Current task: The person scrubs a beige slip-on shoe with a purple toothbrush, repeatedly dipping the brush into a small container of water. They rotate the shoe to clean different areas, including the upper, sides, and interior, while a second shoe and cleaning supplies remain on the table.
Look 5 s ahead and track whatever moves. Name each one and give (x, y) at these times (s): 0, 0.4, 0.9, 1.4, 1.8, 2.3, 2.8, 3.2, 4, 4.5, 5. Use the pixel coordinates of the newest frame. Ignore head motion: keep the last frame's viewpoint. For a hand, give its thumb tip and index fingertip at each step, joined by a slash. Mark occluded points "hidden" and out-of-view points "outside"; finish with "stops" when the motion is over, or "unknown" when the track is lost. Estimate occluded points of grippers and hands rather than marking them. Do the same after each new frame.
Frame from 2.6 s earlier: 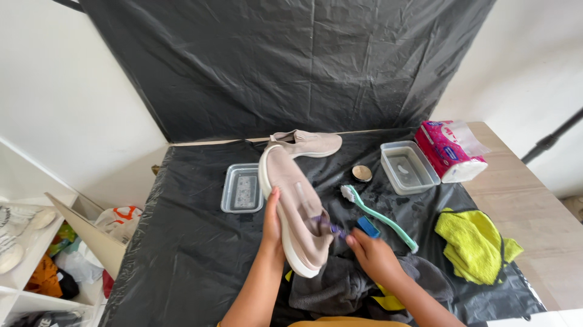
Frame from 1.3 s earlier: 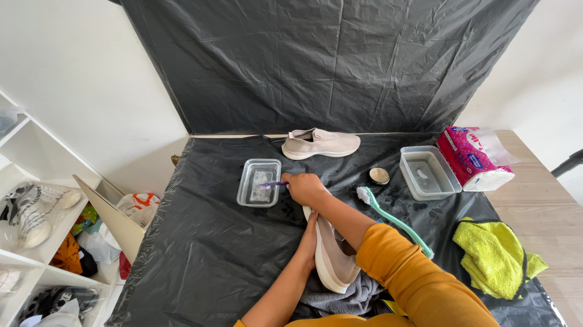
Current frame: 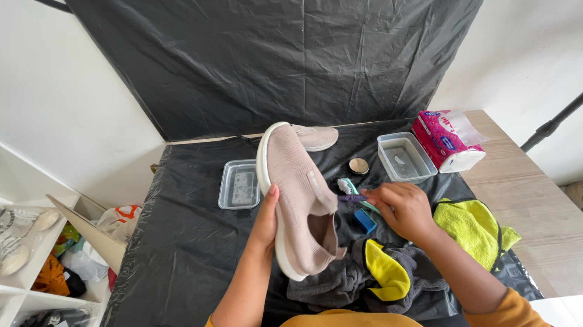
beige slip-on shoe: (297, 200) (298, 195) (303, 194) (286, 196) (290, 197) (290, 192) (290, 197) (304, 206) (290, 197) (310, 197) (318, 197)
purple toothbrush: (352, 198) (351, 195) (346, 193) (326, 215) (327, 211) (330, 213) (347, 192) (306, 192) (344, 224) hidden hidden
left hand: (279, 184)/(295, 178) (291, 180)/(291, 166) (299, 183)/(288, 163) (270, 181)/(289, 176) (274, 181)/(289, 175) (285, 183)/(273, 164) (271, 200)/(283, 181) (295, 197)/(295, 182) (265, 188)/(292, 179) (303, 193)/(298, 176) (313, 191)/(289, 180)
right hand: (369, 206)/(371, 206) (368, 202)/(368, 200) (354, 194)/(355, 193) (342, 210)/(353, 206) (346, 208)/(355, 206) (344, 216)/(354, 219) (351, 216)/(363, 226) (323, 205)/(324, 200) (370, 236)/(373, 236) (336, 217)/(335, 227) (341, 219)/(342, 219)

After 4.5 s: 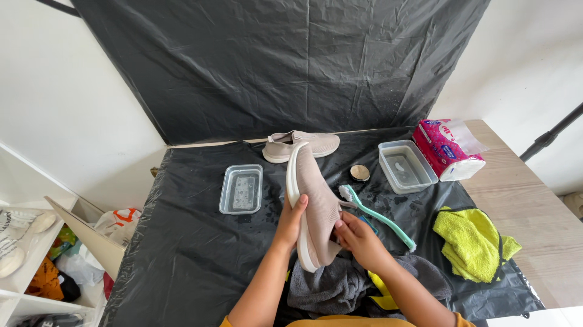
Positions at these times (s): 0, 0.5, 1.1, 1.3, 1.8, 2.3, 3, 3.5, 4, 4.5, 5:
beige slip-on shoe: (312, 205) (320, 205) (310, 200) (319, 205) (322, 200) (325, 203) (328, 212) (317, 204) (304, 199) (306, 209) (304, 207)
purple toothbrush: hidden hidden (334, 227) hidden hidden hidden hidden (359, 214) (348, 221) (353, 215) (343, 195)
left hand: (305, 201)/(300, 184) (315, 199)/(291, 188) (308, 194)/(285, 179) (321, 199)/(296, 185) (326, 197)/(298, 180) (321, 195)/(296, 187) (321, 205)/(321, 194) (303, 194)/(307, 183) (288, 192)/(288, 179) (289, 187)/(309, 186) (291, 189)/(309, 190)
right hand: (338, 226)/(337, 236) (343, 228)/(344, 228) (340, 240)/(340, 235) (344, 232)/(343, 231) (343, 228)/(339, 225) (349, 235)/(347, 226) (340, 227)/(332, 234) (370, 228)/(358, 218) (365, 238)/(355, 246) (369, 230)/(361, 232) (366, 222)/(361, 216)

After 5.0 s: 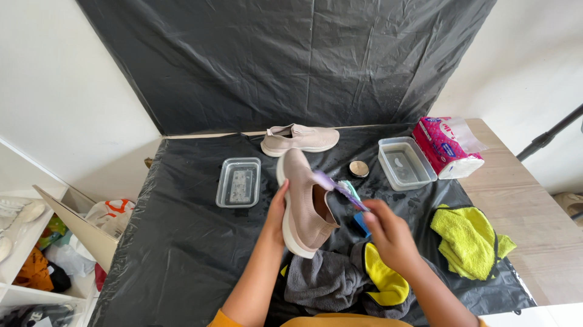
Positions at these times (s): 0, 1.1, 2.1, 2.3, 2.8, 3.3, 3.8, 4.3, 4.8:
beige slip-on shoe: (304, 203) (303, 216) (303, 187) (304, 188) (313, 186) (308, 183) (301, 181) (290, 177) (294, 184)
purple toothbrush: (344, 193) (273, 171) (348, 220) (359, 208) (351, 231) (353, 220) (343, 244) (336, 245) (335, 240)
left hand: (291, 185)/(310, 187) (292, 195)/(308, 196) (295, 191)/(294, 176) (297, 194)/(298, 174) (306, 204)/(305, 174) (295, 199)/(301, 174) (288, 193)/(293, 171) (279, 186)/(280, 167) (277, 191)/(294, 180)
right hand: (367, 221)/(362, 214) (296, 185)/(290, 178) (376, 231)/(368, 230) (387, 223)/(379, 221) (376, 241)/(368, 239) (386, 227)/(371, 228) (364, 258)/(355, 251) (359, 262)/(348, 252) (353, 256)/(343, 247)

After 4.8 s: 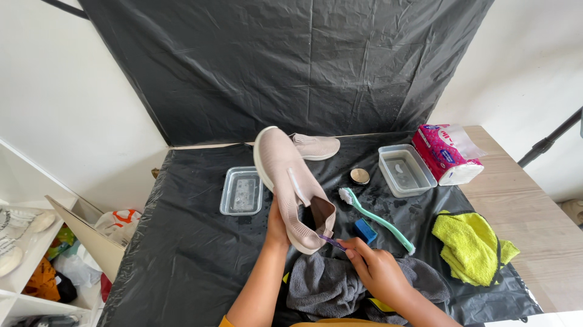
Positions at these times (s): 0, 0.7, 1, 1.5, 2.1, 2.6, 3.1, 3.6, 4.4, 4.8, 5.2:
beige slip-on shoe: (293, 189) (312, 195) (299, 193) (312, 197) (303, 190) (306, 184) (321, 199) (330, 213) (320, 211) (332, 217) (326, 207)
purple toothbrush: (333, 243) (342, 225) (334, 238) (340, 227) (338, 234) (344, 235) (351, 233) (349, 235) (346, 239) (348, 242) (351, 245)
left hand: (277, 196)/(294, 185) (320, 207)/(294, 184) (299, 194)/(283, 182) (317, 203)/(293, 187) (309, 196)/(287, 177) (312, 190)/(287, 170) (333, 211)/(307, 184) (328, 224)/(331, 207) (303, 213)/(322, 205) (307, 222)/(330, 206) (314, 208)/(329, 204)
right hand: (351, 258)/(342, 250) (349, 232)/(342, 234) (345, 255)/(339, 252) (346, 237)/(340, 239) (348, 251)/(340, 249) (358, 251)/(349, 251) (358, 237)/(350, 238) (354, 229)/(350, 238) (346, 252)/(345, 256) (360, 232)/(367, 249) (357, 249)/(359, 263)

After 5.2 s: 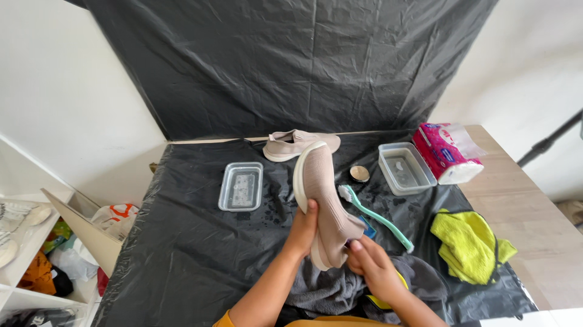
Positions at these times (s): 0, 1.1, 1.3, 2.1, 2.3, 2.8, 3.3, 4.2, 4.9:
beige slip-on shoe: (324, 205) (315, 206) (299, 197) (305, 190) (312, 209) (304, 238) (305, 243) (301, 250) (303, 246)
purple toothbrush: (349, 243) (335, 226) (329, 234) (341, 233) (344, 229) (348, 227) (303, 200) (252, 190) (304, 199)
left hand: (312, 207)/(327, 202) (301, 196)/(317, 197) (279, 183)/(302, 185) (282, 190)/(306, 181) (290, 194)/(319, 199) (303, 244)/(295, 212) (300, 221)/(303, 221) (302, 218)/(305, 218) (305, 220)/(308, 218)
right hand: (355, 248)/(357, 262) (344, 231)/(329, 236) (348, 253)/(335, 258) (354, 251)/(345, 260) (357, 243)/(343, 252) (373, 247)/(370, 258) (304, 224)/(312, 220) (263, 191)/(262, 190) (327, 210)/(323, 213)

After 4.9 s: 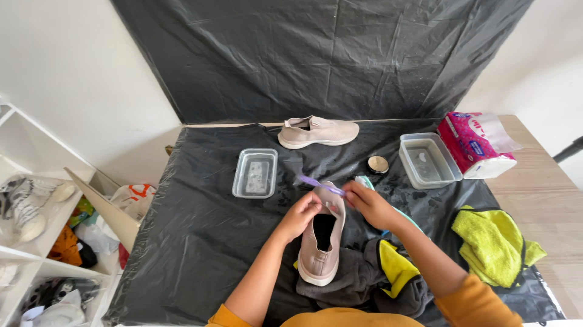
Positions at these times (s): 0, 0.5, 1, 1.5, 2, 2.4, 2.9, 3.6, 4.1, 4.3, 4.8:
beige slip-on shoe: (322, 233) (329, 237) (327, 238) (328, 239) (328, 240) (329, 240) (338, 237) (339, 239) stops
purple toothbrush: (324, 186) (343, 217) (343, 216) (349, 215) (328, 209) (339, 204) (330, 204) (346, 216) (354, 206) (337, 226) (346, 215)
left hand: (325, 207)/(327, 206) (328, 210)/(333, 212) (326, 209)/(332, 207) (325, 214)/(330, 215) (326, 215)/(331, 216) (329, 219)/(332, 211) (332, 210)/(334, 221) (331, 209)/(336, 211) (333, 208)/(335, 210) (335, 211)/(336, 214) (332, 216)/(332, 222)
right hand: (348, 198)/(343, 202) (362, 222)/(370, 223) (362, 221)/(368, 226) (367, 219)/(374, 223) (333, 229)/(344, 220) (339, 221)/(332, 221) (336, 215)/(338, 215) (360, 217)/(367, 223) (367, 209)/(374, 217) (352, 226)/(360, 231) (360, 219)/(369, 223)

